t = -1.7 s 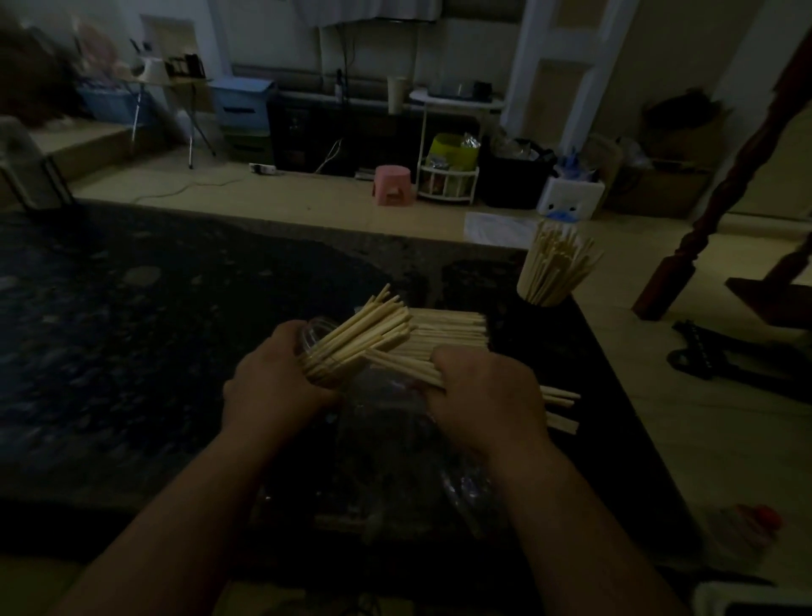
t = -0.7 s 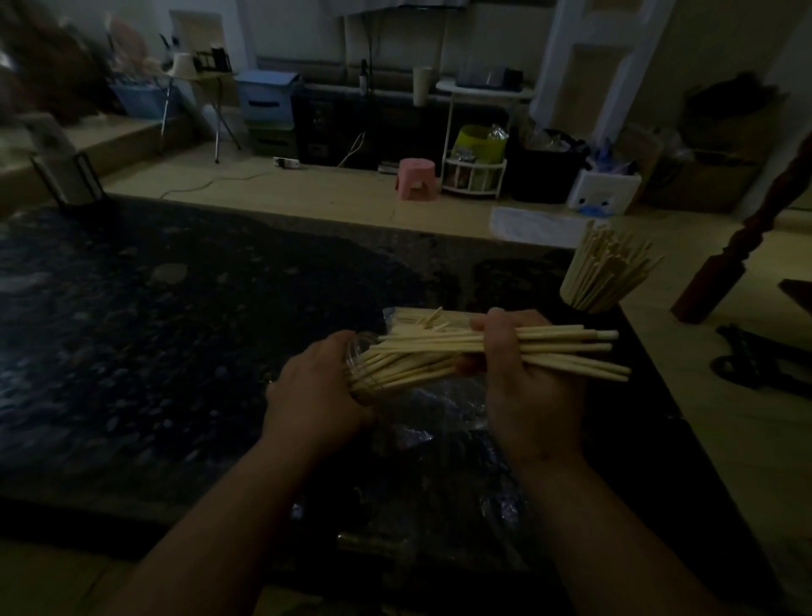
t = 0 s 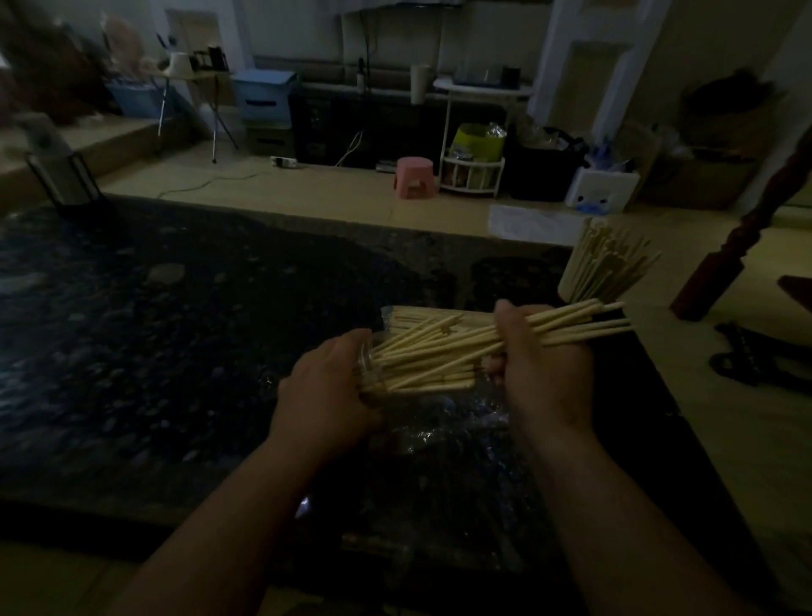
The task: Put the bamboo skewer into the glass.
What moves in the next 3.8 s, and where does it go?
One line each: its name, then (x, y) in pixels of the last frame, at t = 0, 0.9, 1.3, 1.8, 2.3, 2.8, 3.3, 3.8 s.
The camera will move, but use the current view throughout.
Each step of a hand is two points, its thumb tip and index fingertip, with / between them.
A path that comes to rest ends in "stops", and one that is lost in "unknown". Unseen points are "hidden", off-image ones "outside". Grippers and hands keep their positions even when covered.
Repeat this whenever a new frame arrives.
clear drinking glass: (349, 373) (353, 379) (351, 377) (352, 382) (344, 377) (328, 371) (316, 362) (315, 350)
bunch of bamboo skewers: (497, 343) (412, 367) (403, 364) hidden hidden hidden hidden hidden
left hand: (399, 406)/(374, 331) (397, 416)/(382, 331) (394, 412)/(373, 325) (401, 411)/(380, 324) (390, 400)/(362, 325) (375, 399)/(343, 324) (375, 391)/(327, 317) (376, 370)/(326, 308)
right hand: (501, 302)/(499, 321) (464, 313)/(474, 310) (464, 314)/(441, 317) (400, 367)/(401, 321) (433, 372)/(439, 380) (460, 353)/(456, 353) (442, 442)/(446, 450) (435, 409)/(448, 370)

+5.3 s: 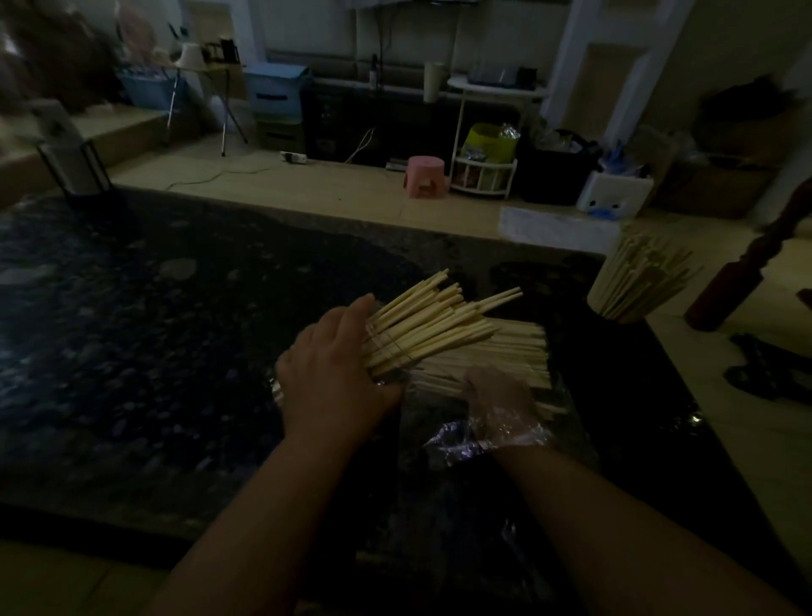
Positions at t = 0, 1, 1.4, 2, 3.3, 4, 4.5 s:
clear drinking glass: (348, 357) (352, 359) (351, 362) (351, 370) (359, 382) (381, 389) (389, 389)
bunch of bamboo skewers: (485, 394) hidden hidden (490, 457) (624, 369) (553, 365) (476, 380)
left hand: (412, 377)/(371, 295) (411, 379)/(377, 286) (411, 380)/(375, 288) (416, 388)/(377, 292) (414, 411)/(376, 309) (429, 425)/(415, 316) (435, 432)/(424, 321)

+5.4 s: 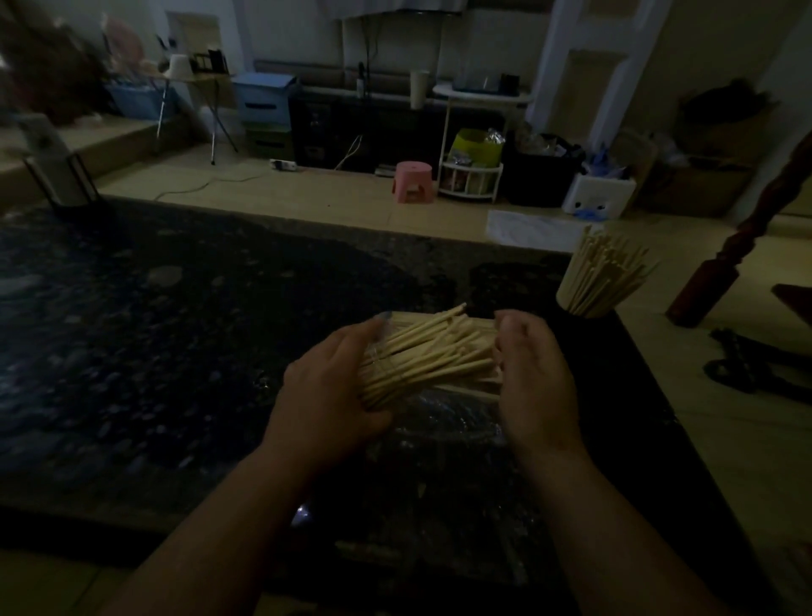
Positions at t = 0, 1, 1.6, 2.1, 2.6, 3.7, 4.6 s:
clear drinking glass: (350, 382) (318, 357) (318, 355) (322, 356) (324, 360) (330, 379) (353, 389)
bunch of bamboo skewers: hidden hidden (461, 380) (465, 391) (468, 424) (525, 378) (564, 335)
left hand: (397, 413)/(382, 313) (374, 373)/(326, 287) (374, 373)/(328, 287) (376, 376)/(332, 289) (381, 380)/(337, 291) (384, 410)/(349, 308) (394, 425)/(385, 323)
right hand: (511, 312)/(490, 313) (445, 417)/(456, 385) (438, 380)/(436, 371) (442, 396)/(447, 379) (434, 412)/(444, 394) (490, 352)/(496, 363) (557, 299)/(529, 317)

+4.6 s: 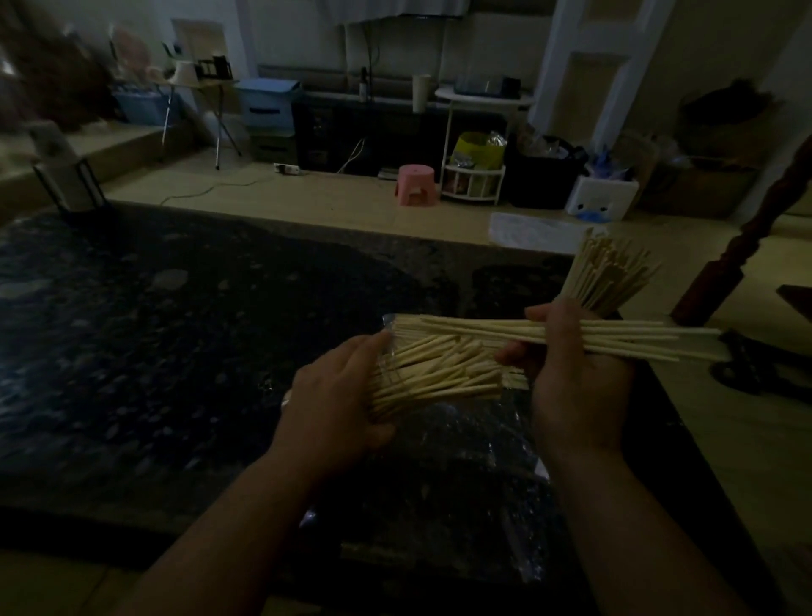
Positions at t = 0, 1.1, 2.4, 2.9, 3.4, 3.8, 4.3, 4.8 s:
clear drinking glass: (357, 391) (354, 386) (317, 349) (315, 348) (322, 351) (328, 359) (325, 365) (341, 379)
bunch of bamboo skewers: (565, 337) (428, 366) hidden hidden hidden hidden hidden hidden
bunch of bamboo skewers: hidden hidden hidden (466, 375) (473, 400) (473, 448) (526, 430) (524, 361)
left hand: (398, 426)/(388, 325) (403, 423)/(389, 320) (372, 366)/(326, 282) (369, 368)/(324, 285) (376, 373)/(332, 286) (381, 381)/(337, 287) (377, 386)/(327, 300) (392, 413)/(361, 315)
right hand: (558, 302)/(530, 319) (510, 319)/(489, 313) (428, 398)/(441, 356) (430, 383)/(437, 360) (435, 394)/(443, 391) (445, 441)/(444, 425) (451, 411)/(472, 419) (488, 354)/(502, 355)

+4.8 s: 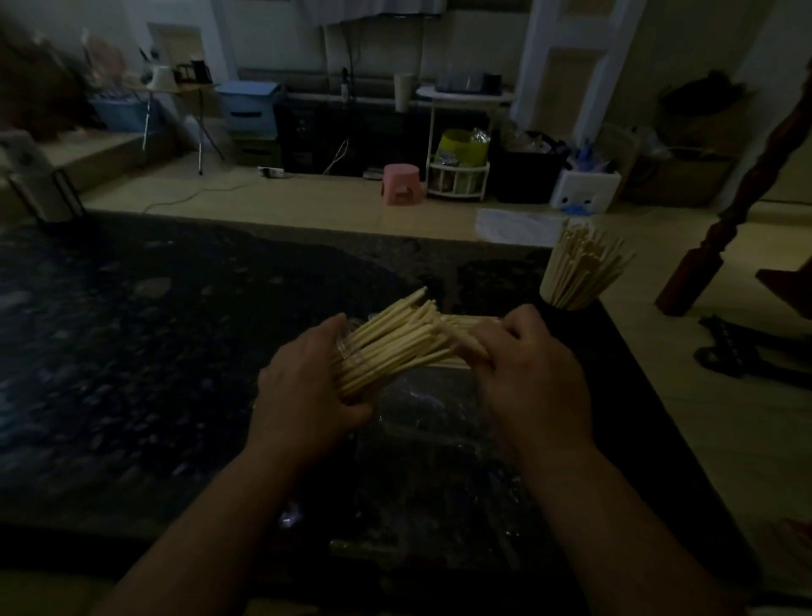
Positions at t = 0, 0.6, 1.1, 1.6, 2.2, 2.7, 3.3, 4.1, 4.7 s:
clear drinking glass: (324, 377) (326, 379) (343, 386) (342, 387) (337, 386) (315, 371) (302, 355) (306, 349) (309, 352)
bunch of bamboo skewers: (501, 352) (509, 329) (470, 346) (417, 369) hidden hidden hidden hidden hidden
bunch of bamboo skewers: hidden hidden hidden hidden hidden hidden hidden (449, 359) (452, 381)
left hand: (375, 409)/(341, 314) (376, 411)/(349, 311) (385, 423)/(374, 325) (384, 422)/(375, 323) (380, 419)/(371, 320) (367, 396)/(332, 305) (358, 372)/(306, 294) (359, 364)/(308, 292) (364, 367)/(314, 293)
right hand: (466, 346)/(479, 347) (489, 283)/(477, 297) (446, 320)/(458, 315) (504, 286)/(513, 290) (466, 309)/(453, 294) (456, 386)/(449, 393) (417, 430)/(432, 386) (421, 377)/(424, 355) (423, 383)/(424, 360)

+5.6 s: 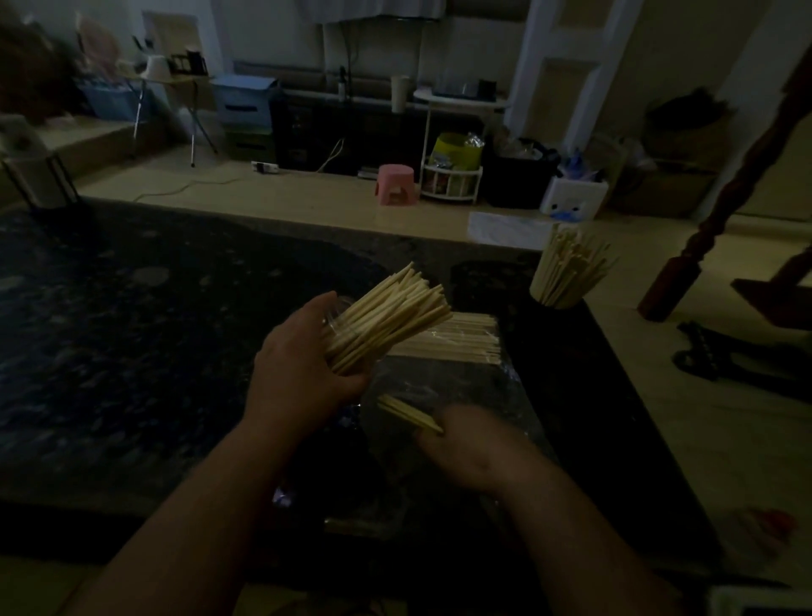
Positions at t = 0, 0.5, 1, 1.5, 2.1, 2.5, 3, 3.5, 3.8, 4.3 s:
clear drinking glass: (317, 354) (319, 355) (331, 368) (336, 370) (344, 371) (343, 372) (339, 367) (315, 353) (313, 349) (307, 334)
bunch of bamboo skewers: (463, 439) (497, 365) (517, 335) (501, 324) (444, 346) (407, 359) hidden hidden hidden hidden
left hand: (371, 376)/(334, 293) (372, 387)/(336, 297) (373, 402)/(359, 308) (375, 402)/(367, 311) (381, 410)/(378, 314) (380, 412)/(379, 316) (378, 398)/(370, 307) (363, 377)/(329, 293) (364, 368)/(322, 289) (356, 350)/(306, 278)
right hand: (414, 429)/(432, 439) (449, 348)/(474, 365) (493, 304)/(489, 311) (497, 290)/(473, 311) (481, 307)/(470, 317) (462, 305)/(438, 297) (487, 307)/(466, 307) (435, 420)/(427, 435) (431, 445)/(422, 406) (421, 371)/(426, 352)

